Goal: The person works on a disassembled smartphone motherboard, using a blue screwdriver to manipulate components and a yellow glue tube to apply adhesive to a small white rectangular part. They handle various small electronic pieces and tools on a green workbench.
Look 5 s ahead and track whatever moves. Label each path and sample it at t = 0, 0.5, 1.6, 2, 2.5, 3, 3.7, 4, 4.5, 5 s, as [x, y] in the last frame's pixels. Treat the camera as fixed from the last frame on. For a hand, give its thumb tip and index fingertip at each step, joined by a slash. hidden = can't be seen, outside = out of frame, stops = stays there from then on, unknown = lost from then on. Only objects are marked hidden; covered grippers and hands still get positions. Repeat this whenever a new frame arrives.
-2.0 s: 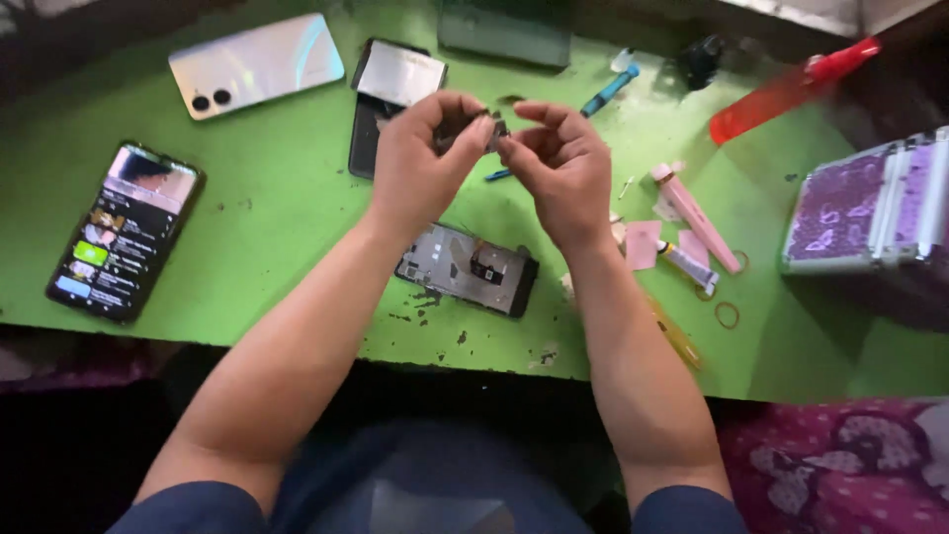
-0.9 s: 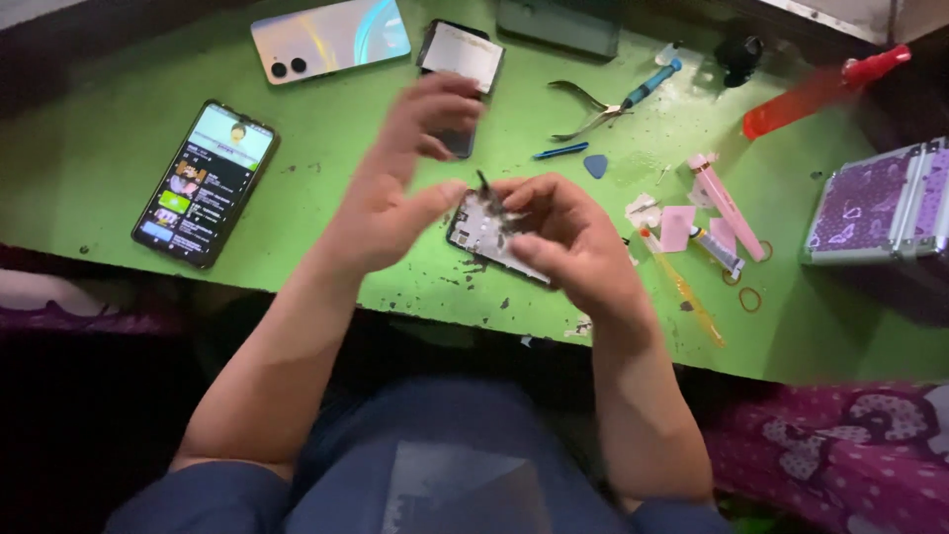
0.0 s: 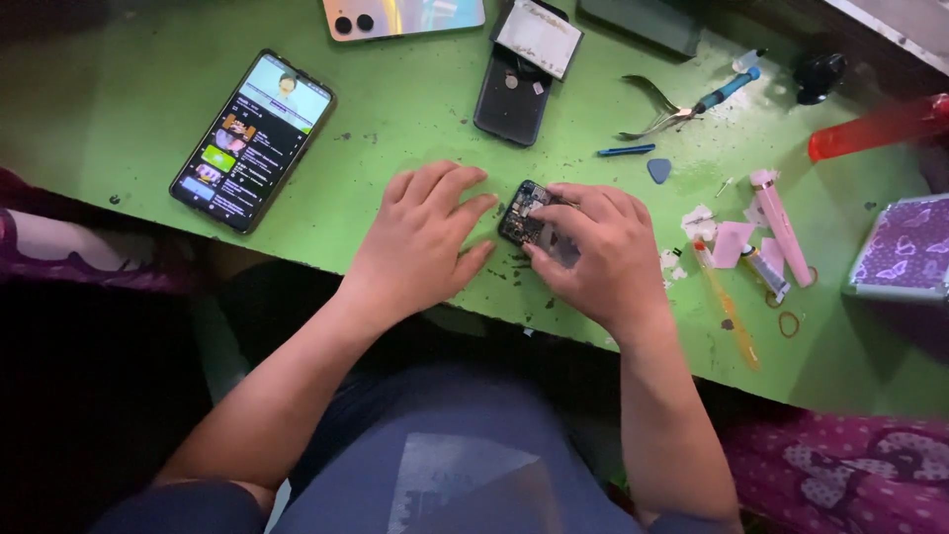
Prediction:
disassembled smartphone frame: [556, 237] [553, 239] [553, 237] [542, 235] [543, 233] [542, 233] [545, 232] [544, 228] stops
left hand: [489, 244]/[484, 206] [491, 243]/[499, 215] [533, 242]/[552, 196] [545, 246]/[546, 205] [541, 240]/[550, 189] [526, 248]/[541, 195] [519, 246]/[543, 193] [504, 219]/[529, 194] [501, 212]/[516, 189] [490, 222]/[506, 210]
right hand: [529, 248]/[538, 214] [528, 248]/[532, 214] [581, 268]/[627, 213] [570, 275]/[618, 211] [569, 274]/[623, 212] [571, 272]/[625, 209] [571, 274]/[630, 212] [547, 273]/[548, 233] [531, 257]/[536, 232] [533, 257]/[532, 226]

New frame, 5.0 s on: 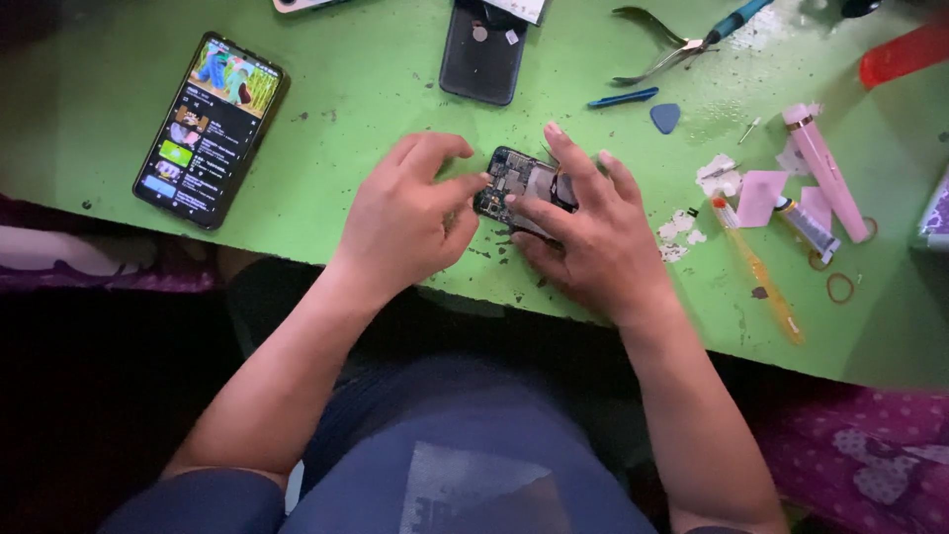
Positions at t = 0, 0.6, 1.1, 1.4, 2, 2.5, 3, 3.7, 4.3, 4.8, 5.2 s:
small dark motherboard: [501, 182] [501, 183] [501, 187] [502, 189] [513, 200] [506, 185] [480, 198] [485, 184] [482, 178] [491, 179] [491, 179]
disassembled smartphone frame: [535, 191] [535, 192] [535, 193] [536, 202] [530, 192] [538, 198] [543, 211] [531, 198] [518, 193] [542, 199] [542, 198]
yellow toothbrush: [756, 268] [756, 268] [756, 268] [756, 268] [756, 268] [756, 268] [756, 268] [756, 268] [756, 268] [773, 272] [789, 265]
left hand: [460, 196]/[478, 182] [453, 197]/[471, 180] [462, 206]/[478, 184] [499, 196]/[490, 156] [514, 153]/[480, 163] [523, 192]/[529, 186] [495, 192]/[503, 197] [504, 172]/[503, 180] [501, 177]/[483, 144] [517, 239]/[502, 179] [510, 272]/[497, 209]
right hand: [515, 231]/[510, 197] [513, 234]/[508, 202] [515, 234]/[510, 203] [517, 231]/[532, 191] [525, 242]/[521, 224] [519, 233]/[519, 231] [525, 240]/[520, 280] [522, 238]/[604, 190] [526, 240]/[562, 154] [774, 277]/[790, 264] [768, 267]/[769, 261]

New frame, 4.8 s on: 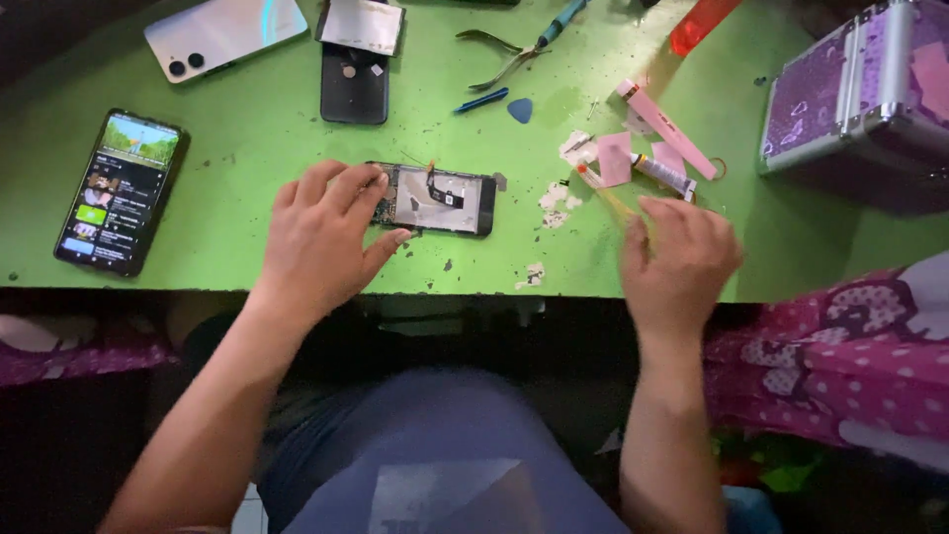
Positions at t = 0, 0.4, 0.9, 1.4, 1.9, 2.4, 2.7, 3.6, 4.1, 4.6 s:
yellow toothbrush: [623, 211] [624, 185] [642, 91] [658, 106] stops
blue screwdriver: [559, 24] [559, 24] [559, 24] [548, 33] [554, 45] [587, 75] [598, 190] [498, 190] [493, 192] [512, 186]
left hand: [406, 231]/[381, 182] [407, 261]/[381, 208] [408, 275]/[382, 212] [406, 267]/[378, 213] [314, 146]/[330, 114] [337, 124]/[347, 99] [343, 121]/[341, 101] [414, 209]/[392, 213] [410, 205]/[391, 211] [351, 101]/[346, 98]
right hand: [636, 219]/[645, 205] [632, 214]/[632, 209] [648, 76]/[673, 127] [555, 54]/[545, 32] [558, 49]/[556, 33] [603, 27]/[586, 25] [560, 179]/[564, 162] [450, 205]/[548, 163] [441, 206]/[532, 164] [468, 199]/[556, 168]

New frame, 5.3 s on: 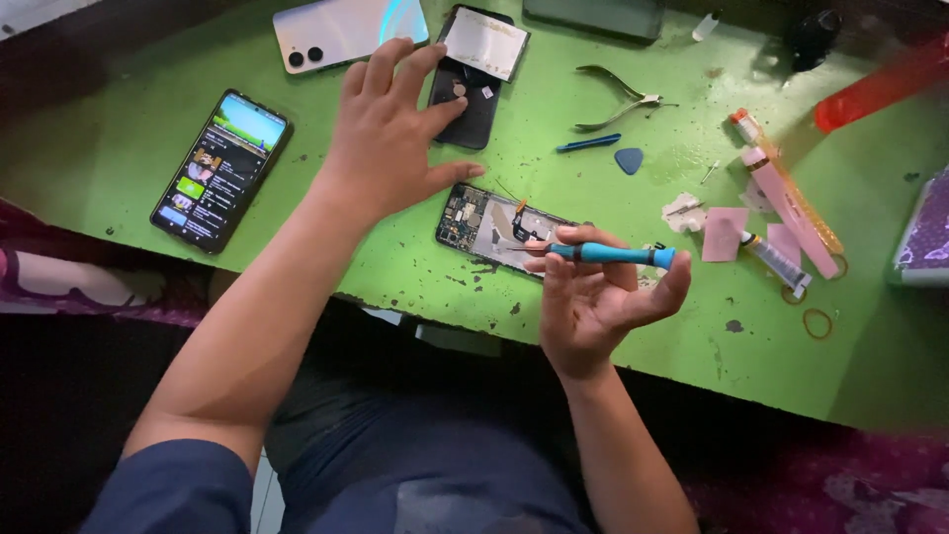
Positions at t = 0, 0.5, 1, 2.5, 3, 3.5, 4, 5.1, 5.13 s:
blue screwdriver: [605, 254] [614, 240] [549, 249] [535, 248] [527, 206] [505, 199] [481, 209] [447, 219] [450, 220]
left hand: [483, 172]/[458, 102] [456, 136]/[456, 139] [471, 238]/[453, 233] [463, 233]/[453, 233] [457, 282]/[426, 217] [464, 296]/[443, 226] [465, 293]/[444, 228] [461, 292]/[442, 235] [460, 293]/[442, 236]
right hand: [556, 257]/[673, 259] [574, 242]/[689, 236] [512, 247]/[592, 256] [512, 249]/[600, 248] [501, 220]/[578, 185] [493, 217]/[525, 185] [478, 226]/[497, 200] [435, 202]/[507, 221] [443, 205]/[505, 208]

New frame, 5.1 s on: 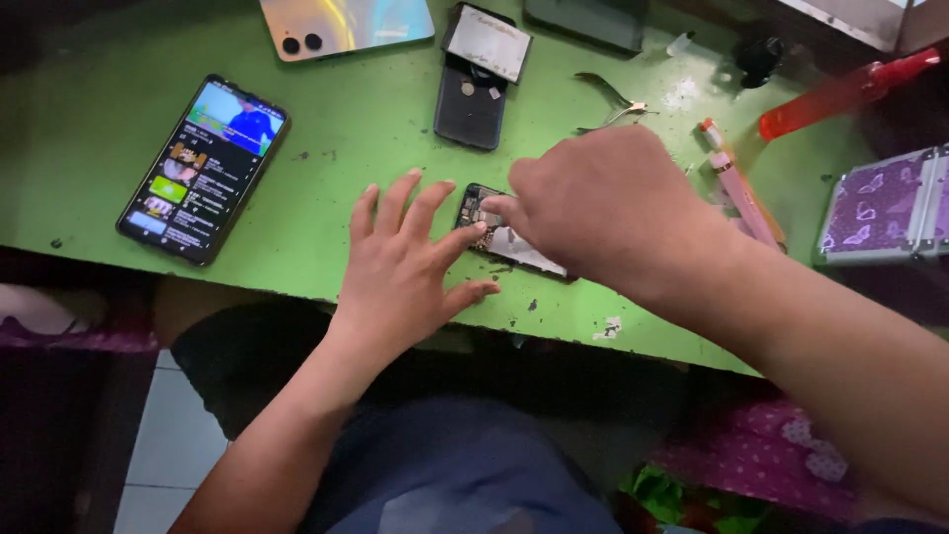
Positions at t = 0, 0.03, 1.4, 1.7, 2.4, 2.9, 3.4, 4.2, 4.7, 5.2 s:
blue screwdriver: [503, 218] [502, 219] [510, 230] [515, 232] [529, 226] [535, 236] [598, 200] [618, 197] stops
yellow glue tube: [741, 250] [741, 250] [741, 250] [741, 250] [741, 250] [741, 250] [741, 250] [757, 255] [765, 265] [571, 260]
white rectangular phone battery: [488, 43] [488, 43] [488, 43] [488, 43] [488, 43] [488, 43] [488, 43] [488, 43] [488, 43] [511, 49]
small white glue cap: [718, 229] [718, 229] [718, 229] [718, 229] [718, 229] [718, 229] [718, 229] [729, 235] [770, 232] [551, 265]
left hand: [497, 289]/[476, 234] [497, 290]/[476, 234] [499, 289]/[475, 235] [498, 289]/[478, 235] [500, 288]/[480, 236] [499, 289]/[481, 237] [493, 267]/[475, 217] [461, 270]/[448, 280] [458, 77]/outside [472, 67]/outside
right hand: [491, 201]/[562, 219] [497, 204]/[557, 206] [503, 202]/[585, 233] [497, 200]/[584, 236] [521, 229]/[558, 209] [521, 223]/[590, 231] [612, 195]/[612, 186] [749, 267]/[768, 230] [770, 270]/[781, 273] [554, 281]/[579, 261]

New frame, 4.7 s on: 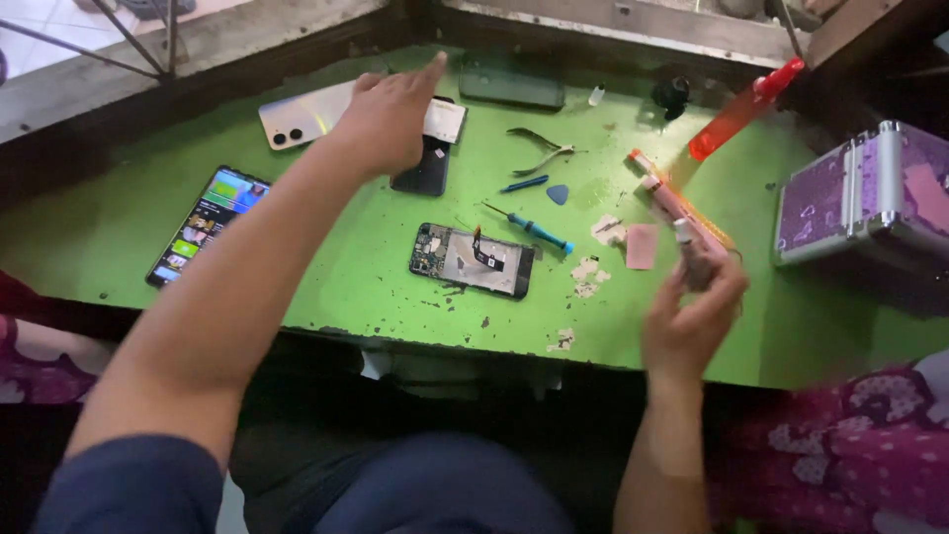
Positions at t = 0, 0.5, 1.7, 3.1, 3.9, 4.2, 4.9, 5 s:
yellow glue tube: [692, 263] [522, 280] [462, 279] [428, 302] [379, 255] [371, 255] [362, 259] [361, 258]
white rectangular phone battery: [442, 120] [444, 118] [367, 264] [359, 272] [373, 279] stops
small white glue cap: [682, 230] [503, 286] [433, 251] hidden [334, 240] stops
left hand: [392, 141]/[443, 53] [412, 134]/[457, 75] [363, 282]/[362, 270] [342, 238]/[342, 307] [355, 306]/[340, 263] [351, 306]/[337, 260] [347, 302]/[336, 260] [346, 299]/[334, 258]
right hand: [685, 263]/[698, 265] [498, 298]/[521, 278] [458, 301]/[466, 280] [443, 316]/[444, 292] [406, 251]/[395, 248] [395, 253]/[387, 247] stops

